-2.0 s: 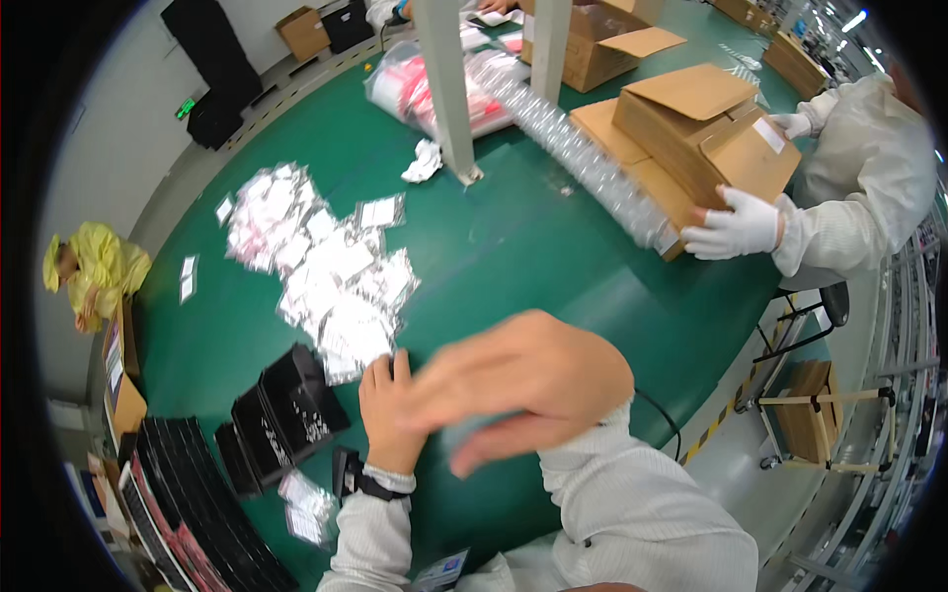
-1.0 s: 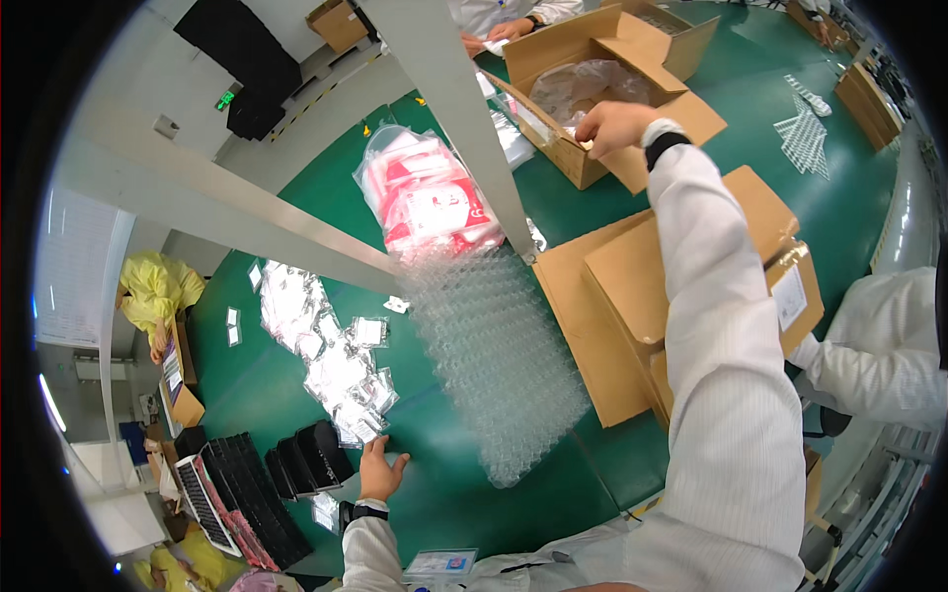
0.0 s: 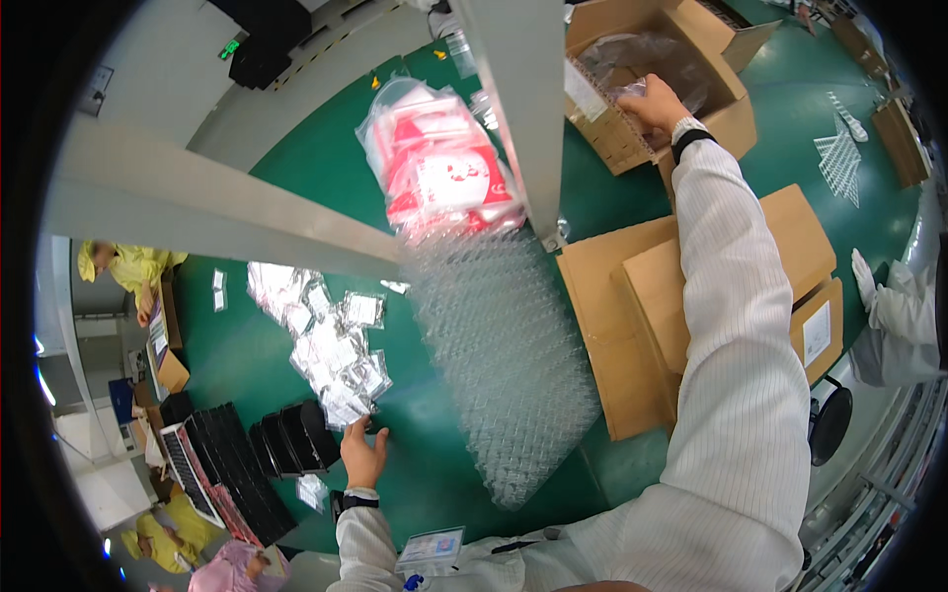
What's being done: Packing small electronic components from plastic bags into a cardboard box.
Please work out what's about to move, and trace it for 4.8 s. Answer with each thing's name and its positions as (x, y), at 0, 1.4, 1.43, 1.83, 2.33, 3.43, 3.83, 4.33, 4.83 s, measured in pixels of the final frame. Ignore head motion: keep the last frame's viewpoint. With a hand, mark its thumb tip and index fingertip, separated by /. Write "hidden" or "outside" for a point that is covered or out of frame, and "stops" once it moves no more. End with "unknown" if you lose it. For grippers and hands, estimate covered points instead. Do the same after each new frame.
open cardboard box: (655, 81) (655, 81) (655, 81) (655, 81) (640, 75) (341, 568) (415, 517) (415, 515) (421, 511)
clear bag of purple and yellow parts: (634, 101) (592, 184) (597, 185) (589, 193) (578, 218) stops
large crumpled clear plastic bag: (644, 62) (644, 62) (644, 62) (644, 62) hidden (347, 531) (403, 511) (393, 519) (417, 535)
left hand: (383, 432)/(367, 419) (374, 420)/(364, 416) (375, 420)/(364, 416) (372, 422)/(362, 417) (378, 436)/(364, 427) (269, 521)/(294, 484) (365, 522)/(367, 503) (364, 528)/(356, 492) (367, 532)/(363, 503)
right hand: (616, 102)/(639, 87) (566, 177)/(580, 143) (566, 181)/(579, 148) (584, 202)/(617, 186) (691, 92)/(687, 77) outside (504, 576)/(472, 555) (462, 562)/(414, 505) (419, 551)/(434, 551)

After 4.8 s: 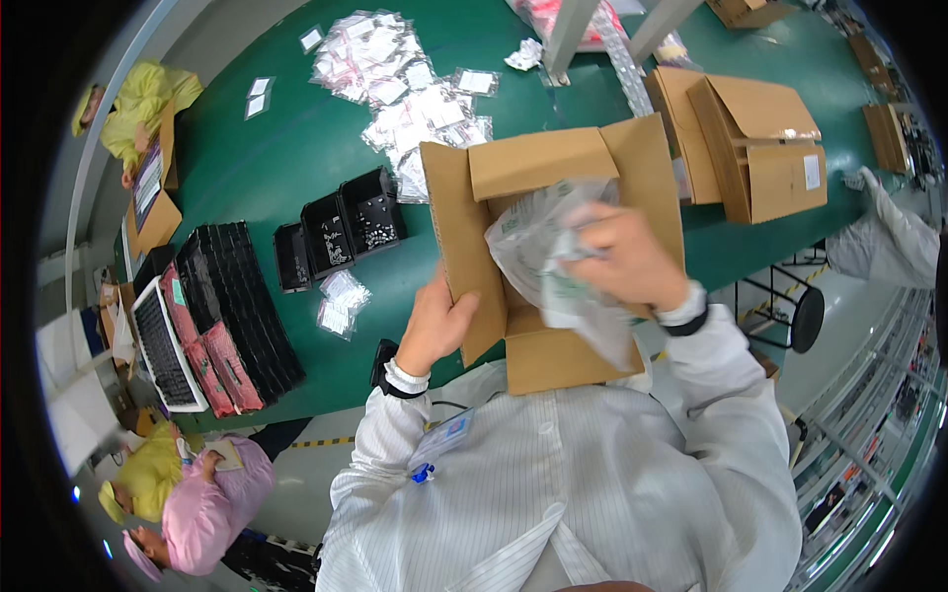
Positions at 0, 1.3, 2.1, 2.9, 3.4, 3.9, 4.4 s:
large crumpled clear plastic bag: (563, 259) hidden (543, 81) stops
bunch of small component bags: (422, 130) (429, 130) (431, 122) (554, 237) (514, 227) stops
large bunch of small component bags: (370, 58) (370, 58) (370, 58) (370, 58) (370, 58) (380, 54) (398, 60)
small labelled component bag: (476, 81) (476, 81) (476, 81) (476, 81) (476, 81) (478, 134) (468, 114)
left hand: (472, 293)/(466, 259) (471, 191)/(412, 147) (425, 133)/(411, 122) (529, 283)/(537, 234) (370, 123)/(335, 99) (375, 43)/(330, 27) (384, 61)/(355, 42)
right hand: (575, 268)/(592, 266) (475, 112)/(461, 57) (443, 134)/(411, 108) (578, 284)/(559, 222) (466, 126)/(467, 94) (490, 127)/(480, 119) (468, 107)/(473, 102)

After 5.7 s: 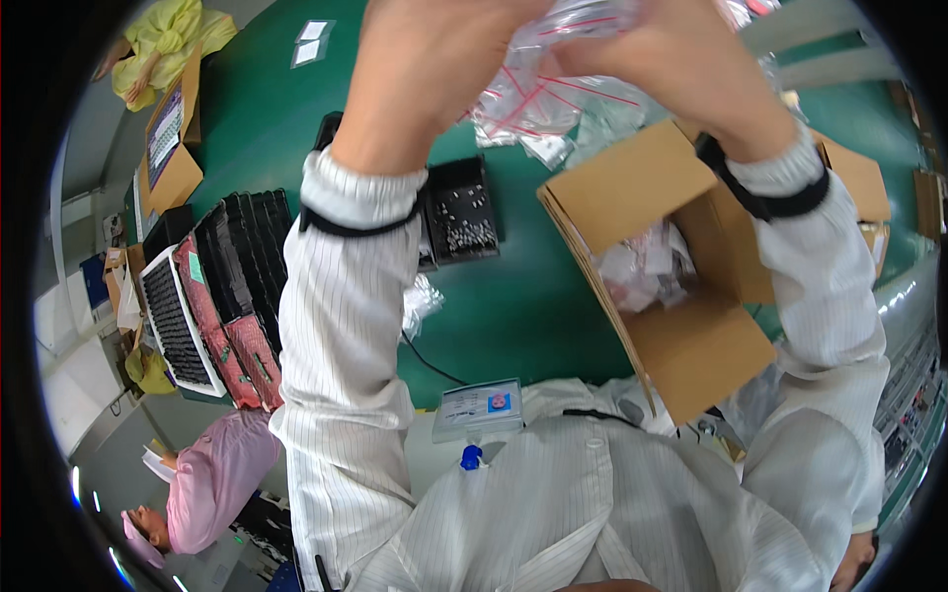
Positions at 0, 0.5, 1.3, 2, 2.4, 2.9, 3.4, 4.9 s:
open cardboard box: (659, 266) (659, 266) (659, 266) (659, 266) (659, 266) (659, 266) (659, 266) (652, 235)
large bunch of small component bags: (555, 71) (693, 289) (662, 270) (629, 251) (629, 251) (629, 251) hidden hidden
handful of small component bags: hidden outside outside (465, 37) (482, 11) (738, 263) (646, 249) hidden
handful of small component bags: hidden (504, 107) (504, 91) (496, 97) (494, 88) (494, 99) (452, 94) hidden
small labelled component bag: hidden hidden (524, 79) (524, 79) (524, 79) (524, 79) (524, 79) (603, 162)
left hand: outside (708, 357)/(707, 304) (537, 171)/(525, 77) (520, 130)/(521, 84) (541, 152)/(518, 62) (524, 140)/(521, 90) (457, 88)/(450, 74) (611, 181)/(610, 158)
right hand: (567, 48)/outside (700, 360)/(726, 288) (475, 11)/outside (464, 31)/(456, 25) (497, 16)/(486, 4) (734, 269)/(750, 253) (686, 318)/(686, 267) (724, 303)/(748, 274)

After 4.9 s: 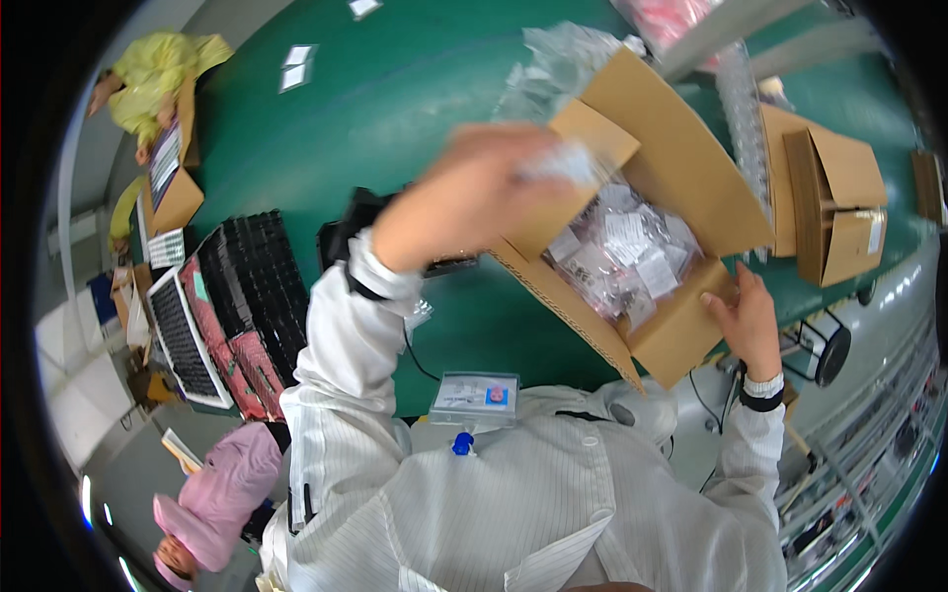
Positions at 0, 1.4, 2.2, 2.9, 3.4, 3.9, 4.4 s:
open cardboard box: (634, 234) (664, 241) stops
pair of small labelled bags: (296, 67) (303, 49) (333, 154) (403, 320) (428, 325) (443, 328) (443, 328)
small labelled component bag: (363, 7) outside (293, 105) (423, 293) (445, 288) stops
small black bin of washers: (335, 249) (335, 249) (335, 249) (335, 249) (365, 330) (340, 316) (323, 261)
left hand: (564, 185)/(563, 162) (312, 50)/(303, 52) (265, 111)/(266, 109) (409, 329)/(406, 324) (450, 326)/(426, 314) (438, 340)/(415, 331) (441, 362)/(417, 351)
right hand: (712, 299)/(736, 267) (371, 17)/outside (263, 103)/(274, 100) (413, 311)/(412, 310) (426, 309)/(394, 296) (366, 296)/(355, 295) (349, 247)/(337, 232)

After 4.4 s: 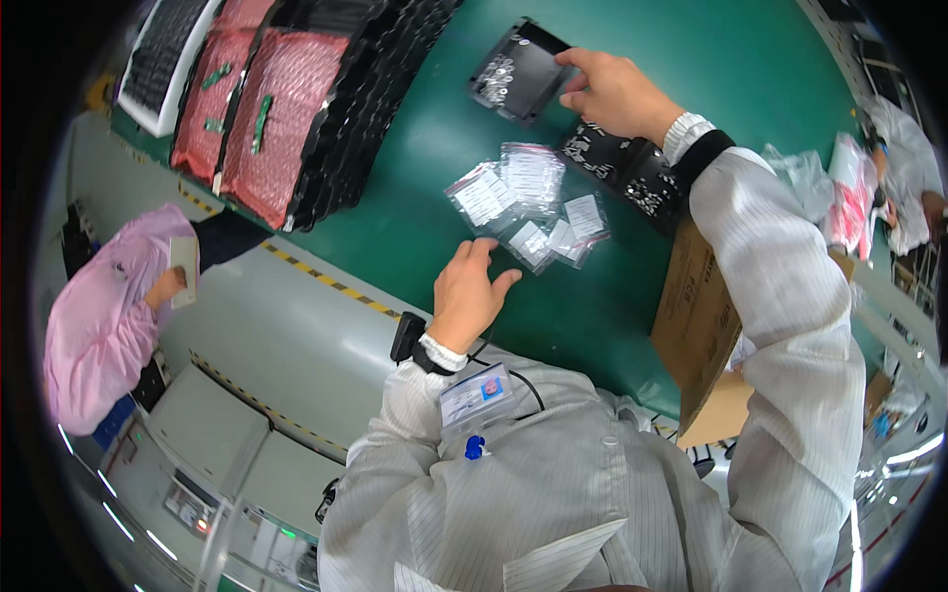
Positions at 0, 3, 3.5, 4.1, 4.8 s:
open cardboard box: (699, 333) (684, 322) (688, 312) (702, 314) (750, 267)
large crumpled clear plastic bag: (800, 181) (824, 268) (812, 401) (778, 333) (751, 363)
small black bin of washers: (521, 71) (499, 68) stops
left hand: (513, 277)/(492, 245) (641, 384)/(644, 348) (660, 324)/(640, 318) (669, 318)/(659, 306) (739, 234)/(730, 223)
right hand: (570, 94)/(561, 65) (832, 241)/(831, 241) (774, 397)/(786, 397) (696, 316)/(727, 298) (681, 341)/(725, 309)

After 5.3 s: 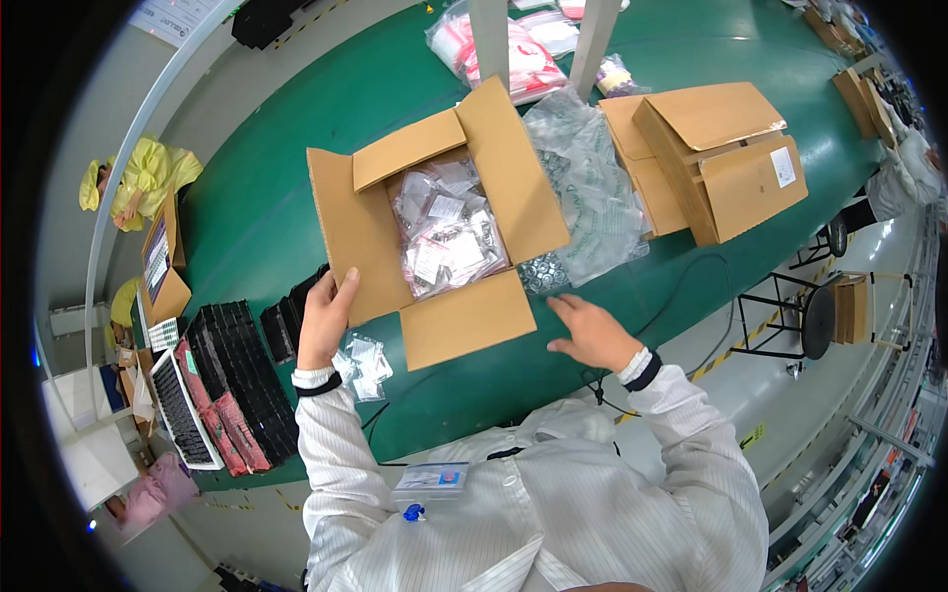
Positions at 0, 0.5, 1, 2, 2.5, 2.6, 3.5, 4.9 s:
small labelled component bag: hidden (367, 353) (367, 353) (367, 353) (362, 353) (363, 351) (338, 363) (347, 355)
left hand: (353, 274)/(359, 269) (437, 412)/(435, 400) unknown
right hand: (555, 346)/(553, 297) (525, 376)/(519, 343) (466, 387)/(470, 379) (458, 391)/(459, 375) (379, 340)/(370, 310) (378, 343)/(367, 311) (354, 353)/(357, 351) (359, 364)/(361, 359)

